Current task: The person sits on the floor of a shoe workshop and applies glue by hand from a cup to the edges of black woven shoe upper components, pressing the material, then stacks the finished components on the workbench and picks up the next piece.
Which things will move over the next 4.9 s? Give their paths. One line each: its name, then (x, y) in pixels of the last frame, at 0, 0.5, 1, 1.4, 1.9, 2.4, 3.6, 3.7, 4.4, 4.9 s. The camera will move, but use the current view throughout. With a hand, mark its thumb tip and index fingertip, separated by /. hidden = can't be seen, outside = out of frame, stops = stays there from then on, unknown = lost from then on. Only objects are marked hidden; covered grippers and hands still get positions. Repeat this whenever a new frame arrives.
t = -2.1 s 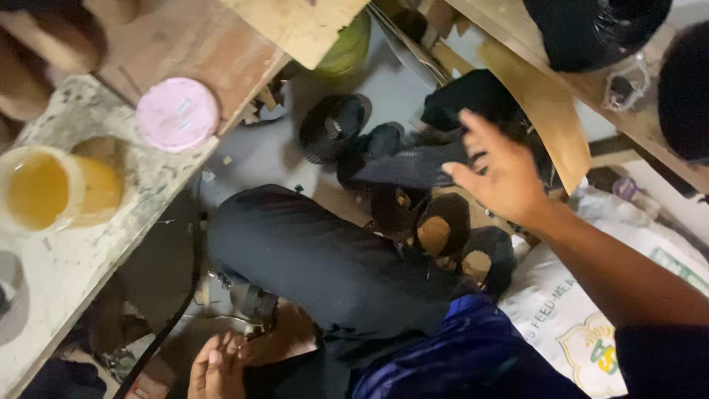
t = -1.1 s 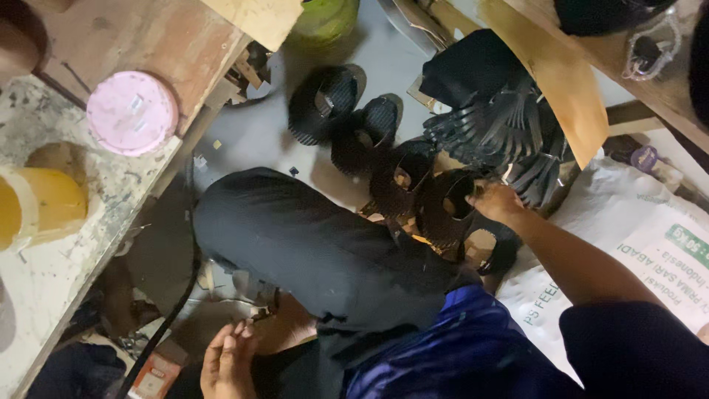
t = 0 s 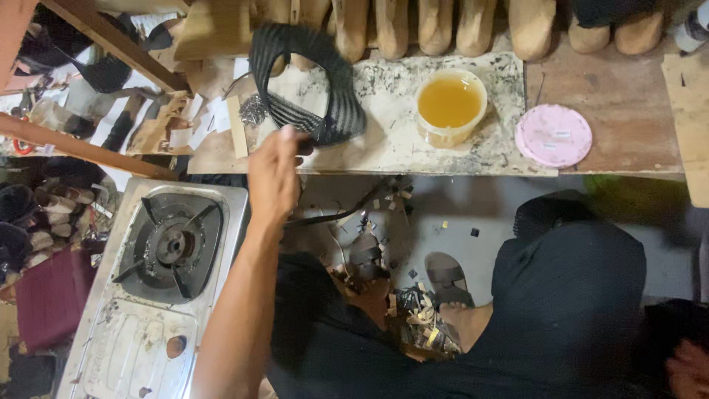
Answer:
black woven shoe upper: (310, 84) (245, 314) (253, 357) (326, 326) (335, 326) (317, 327) (310, 318) (307, 317) (308, 331) (300, 319)
left hand: (289, 133)/(300, 140) (341, 278)/(339, 266) (337, 315)/(343, 307) (342, 271)/(352, 270) (351, 269)/(361, 262) (336, 274)/(352, 278) (304, 257)/(313, 248) (308, 256)/(316, 250) (307, 267)/(310, 261) (282, 261)/(291, 248)
right hand: (644, 328)/(664, 311) (558, 256)/(558, 223) (449, 170)/(455, 129) (432, 213)/(430, 196) (405, 285)/(364, 267) (391, 268)/(354, 266) (370, 238)/(368, 223) (353, 277)/(335, 253) (365, 279)/(326, 277) (392, 149)/(398, 105)

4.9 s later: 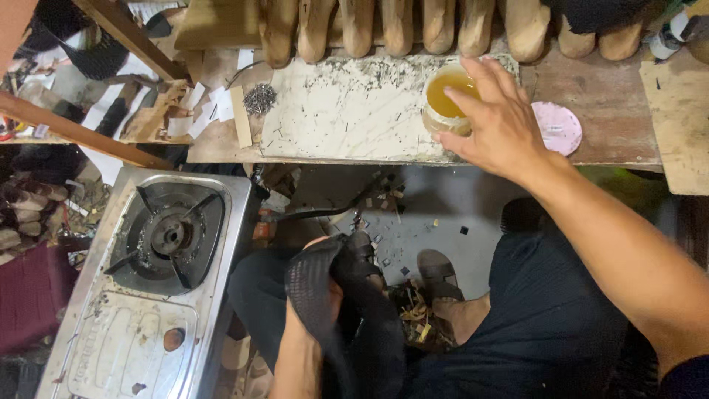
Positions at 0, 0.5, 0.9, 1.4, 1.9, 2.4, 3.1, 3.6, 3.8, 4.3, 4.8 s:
black woven shoe upper: (349, 313) (352, 300) (379, 287) (359, 295) (349, 302) (357, 310) (378, 293) (370, 294) stops
left hand: (322, 255)/(330, 242) (342, 242)/(347, 231) (366, 237)/(374, 233) (357, 242)/(360, 230) (370, 252)/(378, 267) (357, 263)/(370, 253) (390, 255)/(391, 255) (377, 256)/(380, 258) (380, 252)/(376, 273) (373, 253)/(378, 252) (359, 260)/(362, 253)
right hand: (443, 140)/(449, 98) (422, 211)/(417, 191) (414, 239)/(398, 227) (409, 249)/(387, 248) (403, 220)/(393, 191) (442, 130)/(450, 108) (419, 244)/(397, 229) (416, 246)/(391, 237) (416, 240)/(390, 232) (406, 237)/(390, 230) (407, 247)/(386, 239)

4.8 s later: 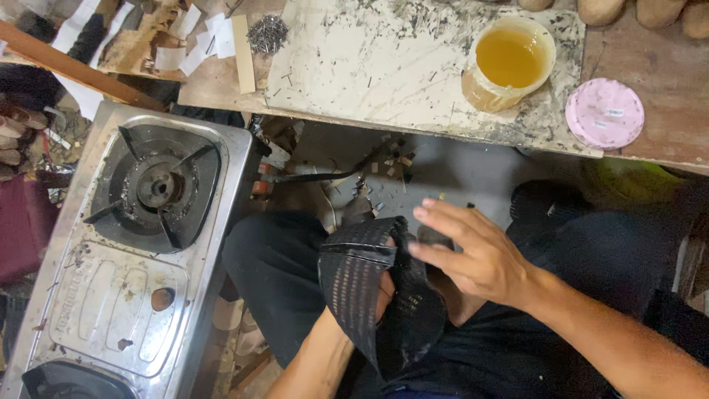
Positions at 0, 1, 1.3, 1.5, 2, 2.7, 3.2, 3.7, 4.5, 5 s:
black woven shoe upper: (380, 294) (364, 304) (357, 304) (361, 289) (382, 284) (362, 274) (360, 289) (357, 281) (390, 275) (394, 291)
left hand: (373, 252)/(377, 245) (373, 262)/(376, 270) (365, 261)/(378, 262) (373, 252)/(388, 252) (407, 251)/(404, 270) (372, 228)/(375, 247) (379, 252)/(355, 289) (385, 255)/(397, 264) (423, 256)/(438, 242) (431, 278)/(446, 264)
right hand: (438, 255)/(417, 245) (476, 119)/(489, 77) (497, 104)/(512, 79) (476, 201)/(475, 186) (459, 254)/(431, 244) (446, 254)/(425, 249) (474, 147)/(479, 110) (505, 107)/(535, 51) (464, 247)/(437, 236) (470, 250)/(446, 244)

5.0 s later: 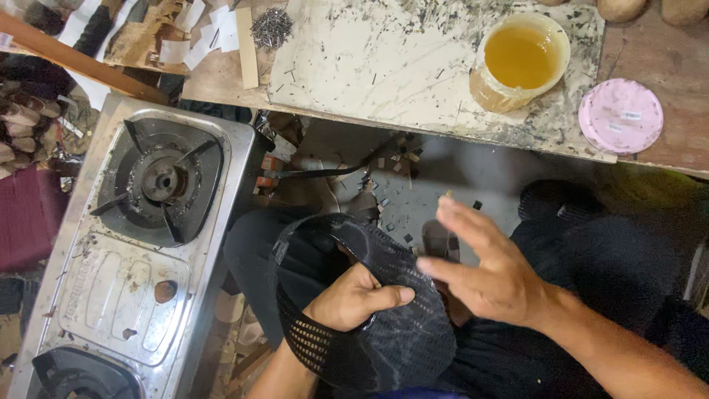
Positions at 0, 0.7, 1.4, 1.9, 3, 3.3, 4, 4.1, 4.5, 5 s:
black woven shoe upper: (371, 305) (366, 305) (350, 314) (356, 306) (362, 338) (346, 326) (347, 329) (346, 324) (334, 318) (352, 308)
left hand: (407, 294)/(425, 280) (402, 291)/(416, 281) (390, 289)/(405, 286) (393, 292)/(410, 283) (405, 292)/(416, 280) (390, 290)/(401, 268) (359, 272)/(369, 263) (351, 271)/(365, 268) (353, 276)/(369, 266) (374, 272)/(389, 264)
right hand: (447, 268)/(421, 263) (437, 255)/(415, 245) (488, 119)/(510, 63) (470, 268)/(451, 253) (455, 307)/(441, 268) (448, 287)/(422, 268) (478, 231)/(462, 210) (491, 187)/(491, 156) (509, 118)/(531, 73) (505, 123)/(528, 79)

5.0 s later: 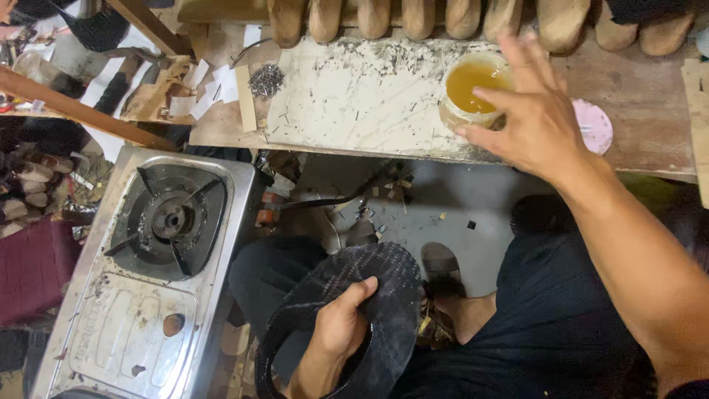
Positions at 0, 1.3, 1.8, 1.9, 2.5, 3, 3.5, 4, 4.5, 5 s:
black woven shoe upper: (349, 319) (354, 322) (352, 308) (350, 307) (370, 306) (375, 324) (368, 325) (365, 313) (361, 309) (360, 308)
left hand: (367, 283)/(381, 276) (362, 273)/(370, 263) (344, 264)/(349, 250) (345, 264)/(346, 247) (377, 279)/(387, 260) (369, 306)/(372, 298) (372, 295)/(384, 277) (368, 282)/(378, 261) (361, 272)/(354, 281) (360, 274)/(350, 277)
right hand: (467, 139)/(480, 101) (442, 240)/(414, 226) (466, 141)/(479, 95) (468, 127)/(479, 88) (433, 255)/(409, 239) (442, 272)/(412, 264) (442, 265)/(413, 249) (430, 268)/(406, 249) (457, 156)/(460, 125) (449, 194)/(451, 186)

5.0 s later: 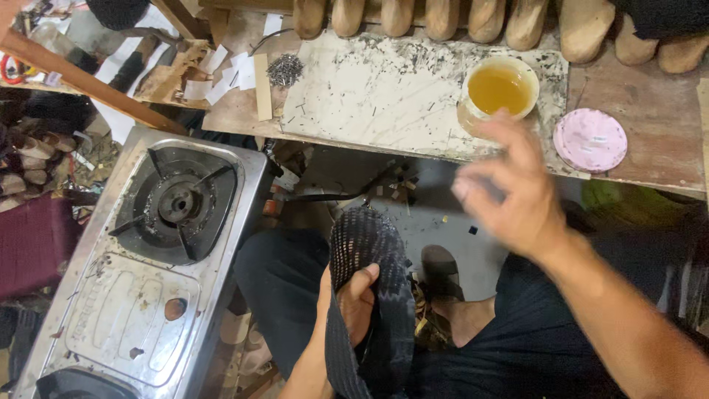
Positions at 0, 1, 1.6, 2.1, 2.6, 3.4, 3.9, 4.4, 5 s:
black woven shoe upper: (370, 299) (376, 299) (378, 303) (379, 296) (380, 299) (373, 292) (373, 302) (382, 289) (377, 295)
left hand: (372, 266)/(361, 268) (379, 271)/(369, 275) (380, 278)/(379, 252) (382, 263)/(375, 266) (383, 274)/(374, 274) (379, 268)/(374, 280) (376, 275)/(359, 302) (390, 258)/(384, 290) (388, 261)/(375, 289)
right hand: (467, 191)/(469, 183) (442, 276)/(418, 269) (444, 247)/(422, 232) (423, 285)/(420, 241) (430, 270)/(408, 245) (415, 282)/(404, 241) (476, 149)/(493, 106) (448, 272)/(437, 243) (448, 278)/(423, 271)

